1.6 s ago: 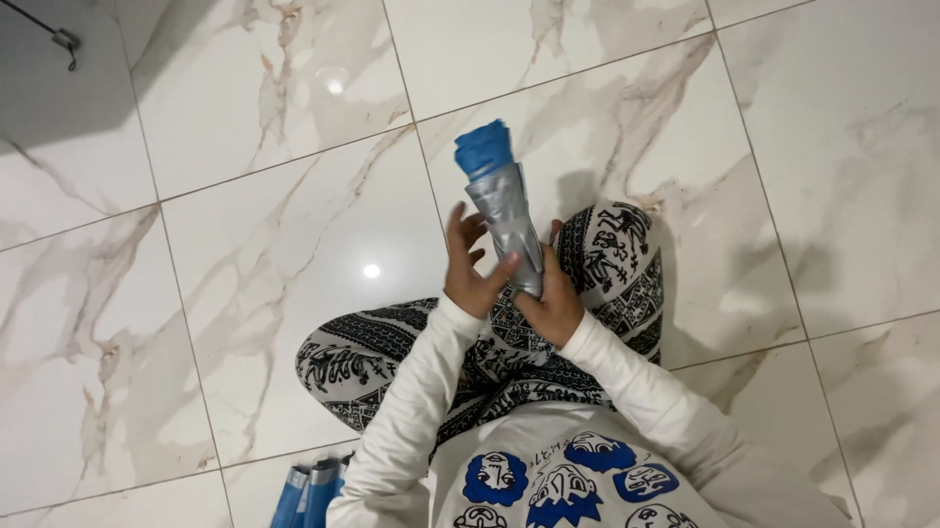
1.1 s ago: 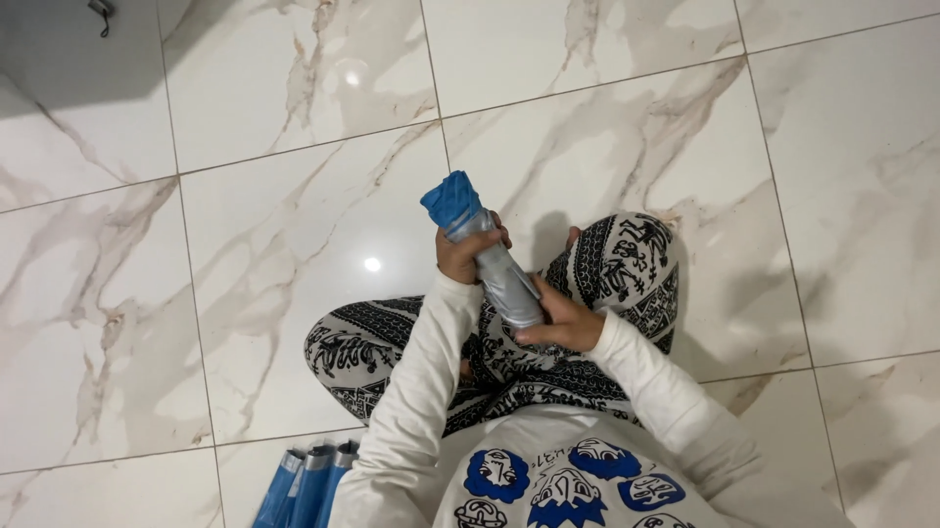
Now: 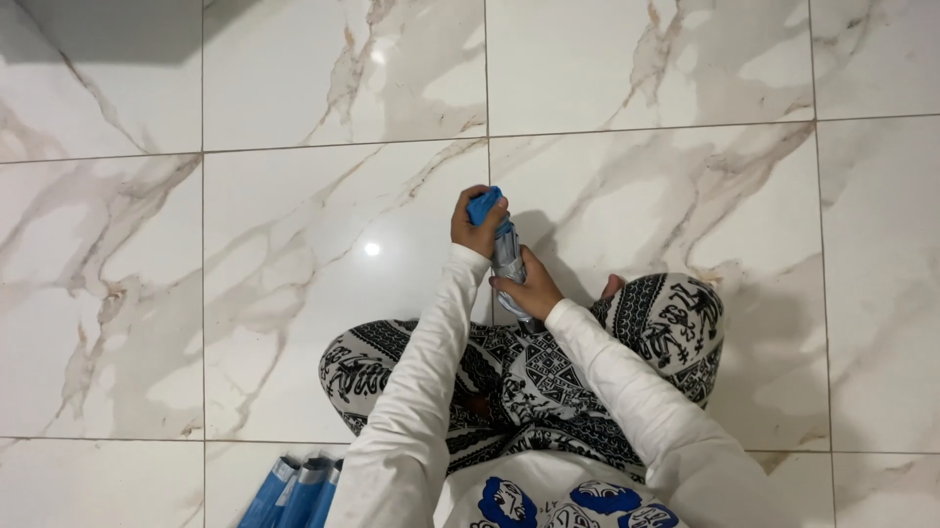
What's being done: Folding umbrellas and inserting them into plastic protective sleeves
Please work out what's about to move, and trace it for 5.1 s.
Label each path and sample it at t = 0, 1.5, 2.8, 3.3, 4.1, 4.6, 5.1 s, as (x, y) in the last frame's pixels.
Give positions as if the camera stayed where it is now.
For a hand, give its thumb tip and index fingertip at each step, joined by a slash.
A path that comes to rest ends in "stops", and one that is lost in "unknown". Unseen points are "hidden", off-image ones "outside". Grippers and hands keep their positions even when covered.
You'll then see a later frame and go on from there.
folded blue and silver umbrella: (502, 252) (514, 236) stops
blue fabric umbrella cover: (267, 496) (267, 496) (240, 475) (267, 354) (437, 269) (449, 276) (507, 310)
clear printed plastic sleeve: (267, 496) (267, 496) (233, 482) (253, 364) (424, 268) (428, 259) (395, 246)
left hand: (506, 198)/(486, 185) (276, 456)/(253, 452) (264, 463)/(234, 444) (300, 346)/(283, 329) (409, 234)/(422, 223) (406, 222)/(405, 217) (365, 212)/(360, 235)
right hand: (490, 277)/(498, 254) (275, 412)/(266, 396) (240, 449)/(217, 433) (317, 337)/(301, 318) (483, 318)/(475, 278) (494, 308)/(486, 282) (554, 320)/(547, 306)

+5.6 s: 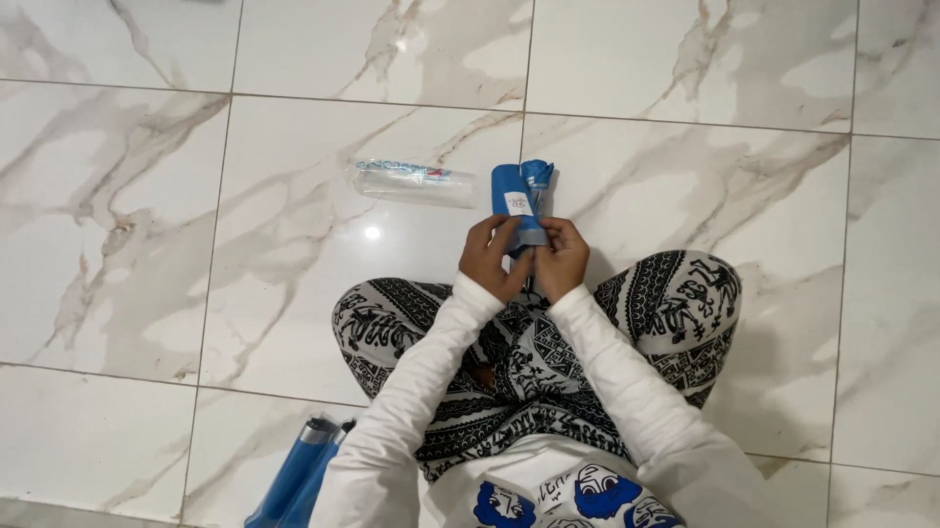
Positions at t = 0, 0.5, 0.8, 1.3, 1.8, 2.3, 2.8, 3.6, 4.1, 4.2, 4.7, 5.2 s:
folded blue and silver umbrella: (536, 208) (536, 208) (527, 225) (567, 278) (554, 321) (553, 318) (555, 319) (556, 318) (555, 322) stops
blue fabric umbrella cover: (515, 204) (491, 200) (487, 190) (488, 193) (500, 209) (506, 212) (520, 216) (507, 219) (509, 226) (510, 225) (504, 233) (509, 223)
left hand: (529, 250)/(517, 218) (504, 233)/(507, 235) (489, 220)/(500, 198) (494, 222)/(501, 197) (515, 250)/(512, 227) (525, 270)/(520, 236) (513, 278)/(525, 238) (512, 260)/(504, 248) (519, 266)/(521, 246) (517, 268)/(521, 244) (518, 278)/(522, 254) (511, 270)/(525, 251)
right hand: (538, 233)/(540, 223) (517, 245)/(518, 210) (518, 208)/(554, 185) (556, 220)/(545, 213) (523, 294)/(509, 251) (539, 277)/(531, 243) (541, 274)/(544, 249) (550, 270)/(551, 243) (545, 276)/(555, 242) (545, 276)/(552, 244) (545, 286)/(543, 258) (544, 279)/(544, 251)

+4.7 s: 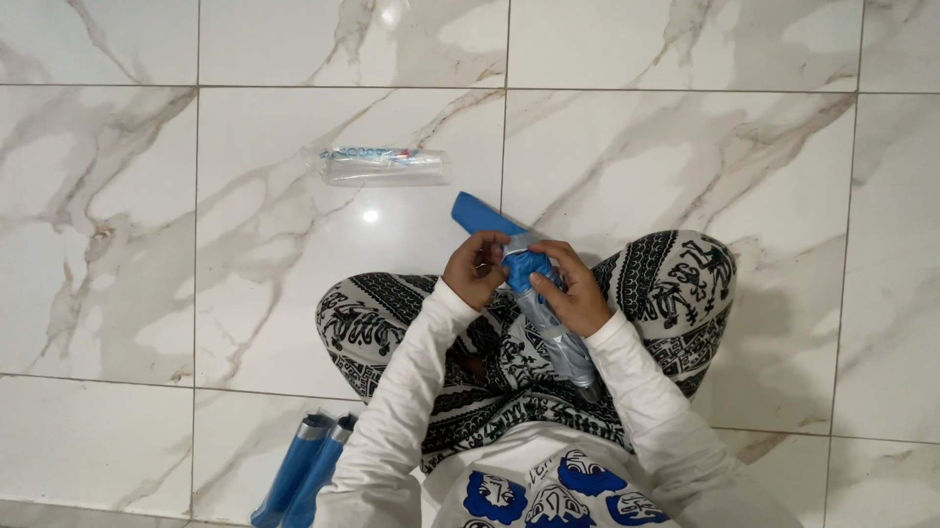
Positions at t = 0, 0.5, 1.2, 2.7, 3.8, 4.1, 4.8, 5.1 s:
folded blue and silver umbrella: (549, 321) (546, 317) (552, 315) (552, 319) (548, 331) (530, 300) (527, 297) (537, 302)
blue fabric umbrella cover: (488, 221) (492, 211) (494, 204) (501, 186) (485, 188) (446, 176) (444, 168) (465, 169)
left hand: (506, 266)/(508, 242) (497, 259)/(510, 239) (501, 254)/(507, 245) (517, 254)/(521, 250) (540, 248)/(499, 230) (518, 228)/(476, 214) (519, 229)/(478, 206) (530, 243)/(507, 217)
right hand: (531, 275)/(529, 246) (530, 268)/(529, 240) (535, 270)/(553, 237) (537, 262)/(544, 241) (532, 269)/(558, 245) (513, 315)/(534, 267) (510, 336)/(538, 273) (531, 331)/(538, 284)

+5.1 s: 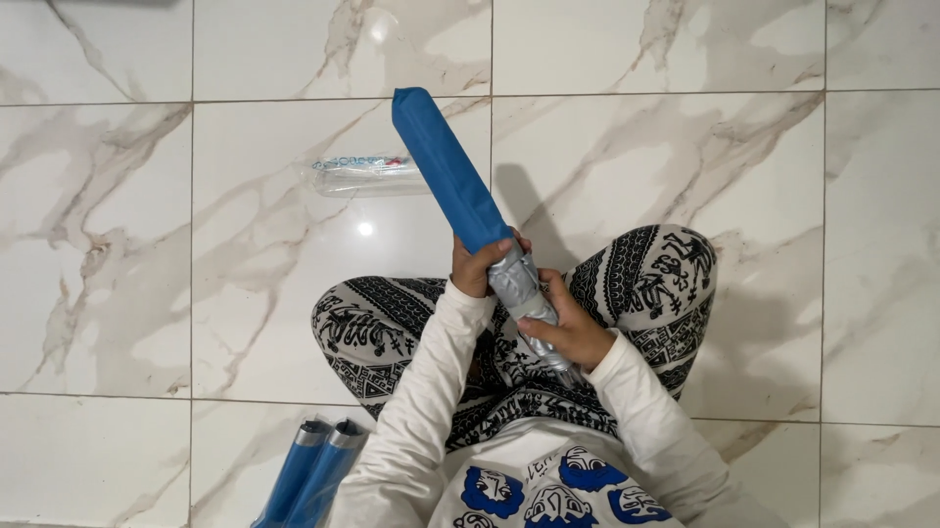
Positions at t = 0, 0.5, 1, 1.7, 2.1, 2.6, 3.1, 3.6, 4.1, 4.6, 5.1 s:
folded blue and silver umbrella: (524, 296) (526, 297) (523, 286) (524, 287) (522, 276) (525, 273) (528, 287) (527, 294) (526, 293) (511, 278) (512, 278)
blue fabric umbrella cover: (451, 170) (452, 170) (453, 160) (441, 173) (445, 167) (455, 163) (464, 169) (460, 177) (450, 168) (430, 169) (432, 165)
left hand: (516, 239)/(493, 215) (525, 243)/(494, 209) (523, 227)/(468, 198) (519, 234)/(502, 223) (530, 226)/(481, 209) (480, 196)/(413, 209) (454, 227)/(465, 193) (500, 201)/(480, 194) (515, 213)/(484, 198) (506, 207)/(473, 201) (511, 206)/(483, 201)
right hand: (520, 325)/(525, 280) (515, 317)/(518, 280) (513, 309)/(527, 271) (518, 307)/(527, 265) (518, 298)/(527, 262) (521, 294)/(534, 254) (541, 301)/(523, 283) (554, 309)/(522, 312) (545, 311)/(521, 299) (509, 303)/(502, 257) (516, 299)/(515, 245)

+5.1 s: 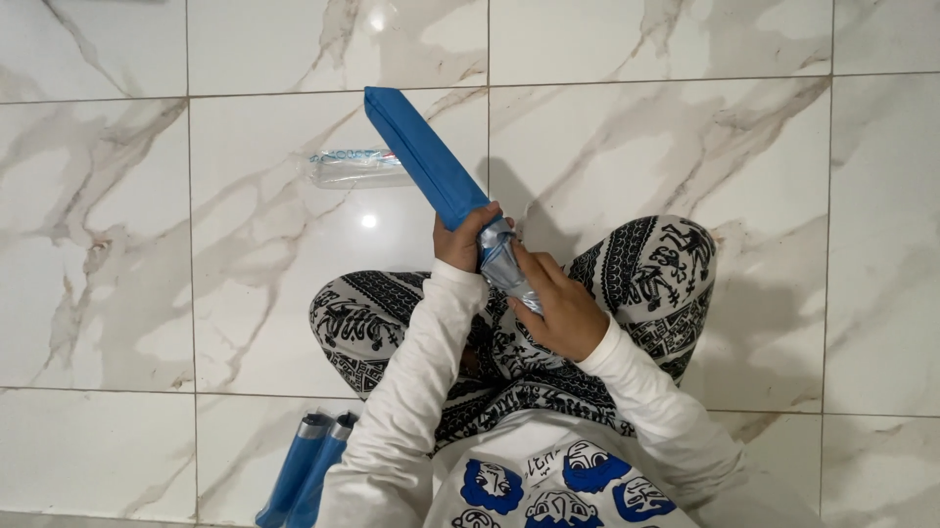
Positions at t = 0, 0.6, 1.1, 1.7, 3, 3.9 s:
folded blue and silver umbrella: (508, 273) (506, 270) (511, 274) (510, 279) (531, 270) (465, 252)
blue fabric umbrella cover: (427, 160) (431, 164) (428, 149) (426, 149) (471, 191) (458, 243)
left hand: (507, 200)/(480, 196) (508, 208)/(485, 196) (502, 207)/(478, 194) (501, 215)/(482, 204) (537, 245)/(505, 222) (471, 223)/(460, 211)
right hand: (512, 294)/(510, 240) (517, 293)/(505, 243) (509, 301)/(506, 249) (516, 309)/(514, 252) (528, 276)/(536, 270) (531, 258)/(513, 253)

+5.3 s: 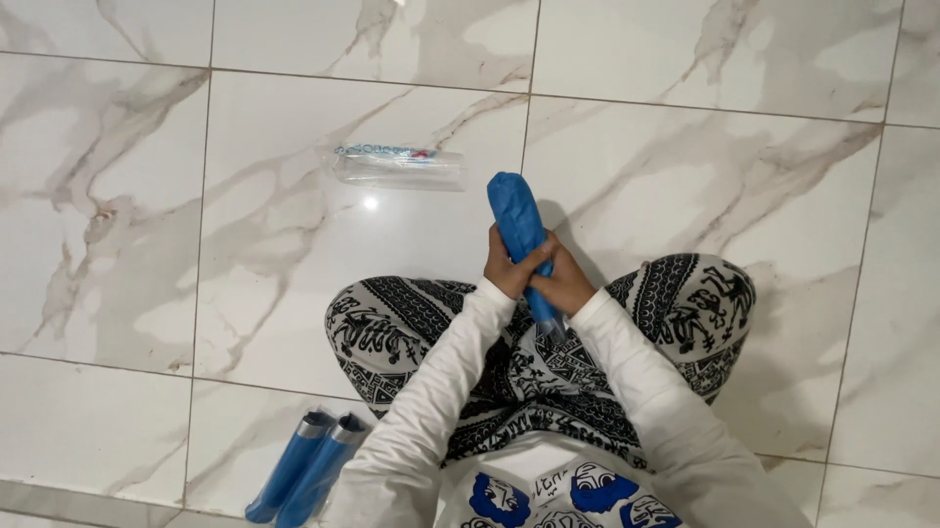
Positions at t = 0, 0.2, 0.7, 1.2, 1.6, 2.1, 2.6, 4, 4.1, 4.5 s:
folded blue and silver umbrella: (527, 252) (520, 213) (458, 182) hidden hidden hidden hidden hidden hidden hidden
blue fabric umbrella cover: (526, 249) (519, 209) (455, 176) (489, 311) (516, 314) (556, 336) (572, 333) (540, 300) stops
clear printed plastic sleeve: (398, 166) (398, 166) (398, 166) (453, 224) (451, 209) (446, 214) (452, 223) (483, 226) (484, 225) (477, 222)
left hand: (549, 240)/(507, 218) (474, 198)/(455, 203) (404, 185)/(406, 207) (407, 162)/(430, 174) (389, 162)/(397, 183) (450, 202)/(437, 196) (463, 227)/(448, 193) (566, 295)/(527, 257) (566, 293)/(528, 258) (542, 269)/(512, 249)
right hand: (512, 271)/(521, 231) (498, 225)/(504, 216) (441, 200)/(451, 181) (514, 330)/(494, 282) (514, 355)/(511, 302) (555, 380)/(558, 322) (608, 363)/(601, 317) (560, 339)/(588, 281) (557, 340)/(585, 282) (547, 367)/(545, 319)

